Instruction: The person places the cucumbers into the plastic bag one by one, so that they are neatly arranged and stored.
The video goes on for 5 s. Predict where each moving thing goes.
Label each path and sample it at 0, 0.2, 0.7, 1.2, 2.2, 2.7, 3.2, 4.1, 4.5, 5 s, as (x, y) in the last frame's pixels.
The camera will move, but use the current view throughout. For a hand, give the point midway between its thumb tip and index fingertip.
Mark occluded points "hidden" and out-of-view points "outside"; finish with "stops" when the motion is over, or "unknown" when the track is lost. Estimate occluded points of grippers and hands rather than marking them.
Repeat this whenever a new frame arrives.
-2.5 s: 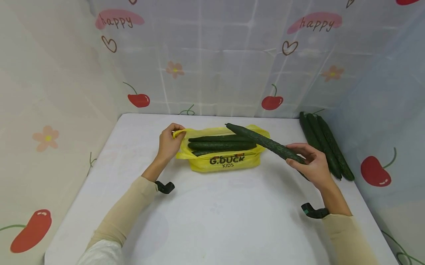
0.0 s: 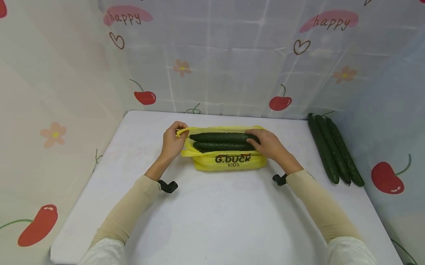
right hand: (248, 137) (251, 135) (256, 141) (257, 148) (286, 138) (330, 145) (337, 155) (325, 158) stops

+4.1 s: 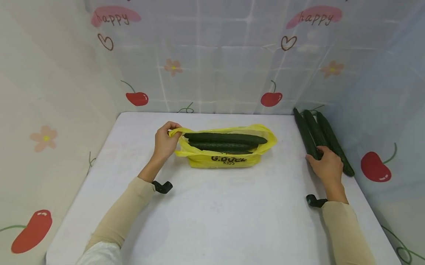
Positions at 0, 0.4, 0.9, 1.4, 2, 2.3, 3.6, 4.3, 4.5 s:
dark green cucumber: (308, 140) (308, 140) (309, 139) (314, 140) (315, 142) (314, 141) (289, 136) (266, 144) (253, 149)
right hand: (316, 151) (316, 151) (317, 149) (323, 147) (325, 150) (324, 151) (309, 148) (291, 154) (282, 157)

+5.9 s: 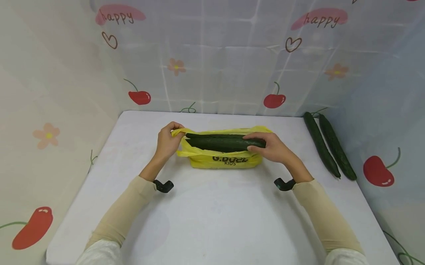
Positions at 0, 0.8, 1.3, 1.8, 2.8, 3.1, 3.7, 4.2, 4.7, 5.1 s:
right hand: (248, 144) (245, 145) (244, 146) (235, 152) (258, 155) (264, 148) (271, 145) (280, 125) (288, 128) (315, 136)

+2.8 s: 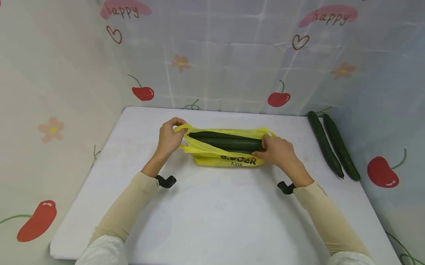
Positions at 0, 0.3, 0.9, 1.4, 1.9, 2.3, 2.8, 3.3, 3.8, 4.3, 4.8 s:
dark green cucumber: (325, 145) (325, 145) (325, 145) (325, 145) (325, 145) (325, 145) (329, 143) (328, 143) (327, 142) (327, 139) (329, 131)
right hand: (262, 153) (268, 146) (275, 144) (286, 124) (294, 127) (320, 135) (331, 151) (332, 150) (332, 150) (330, 147) (330, 142)

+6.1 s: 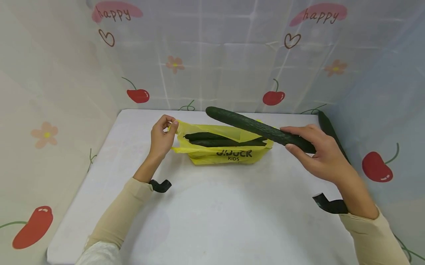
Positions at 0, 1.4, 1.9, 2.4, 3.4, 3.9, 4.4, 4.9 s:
dark green cucumber: (262, 130) (242, 134) (218, 137) (219, 136) stops
right hand: (288, 142) (258, 137) (235, 134) (242, 131) (254, 132) (255, 132) (252, 140) (264, 137)

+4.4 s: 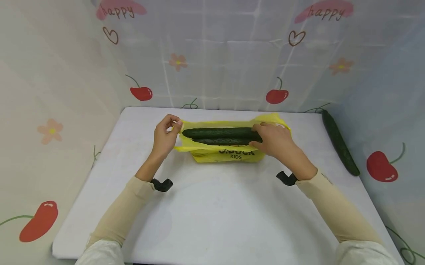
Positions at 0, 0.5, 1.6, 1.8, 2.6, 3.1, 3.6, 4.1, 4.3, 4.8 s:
dark green cucumber: (340, 144) (340, 144) (340, 144) (341, 143) (340, 142) (340, 141) (342, 140) (342, 137) (337, 134) (322, 128)
right hand: (255, 139) (267, 135) (338, 139) (347, 143) (347, 149) (347, 148) (349, 146) (349, 144) (345, 142) (333, 138)

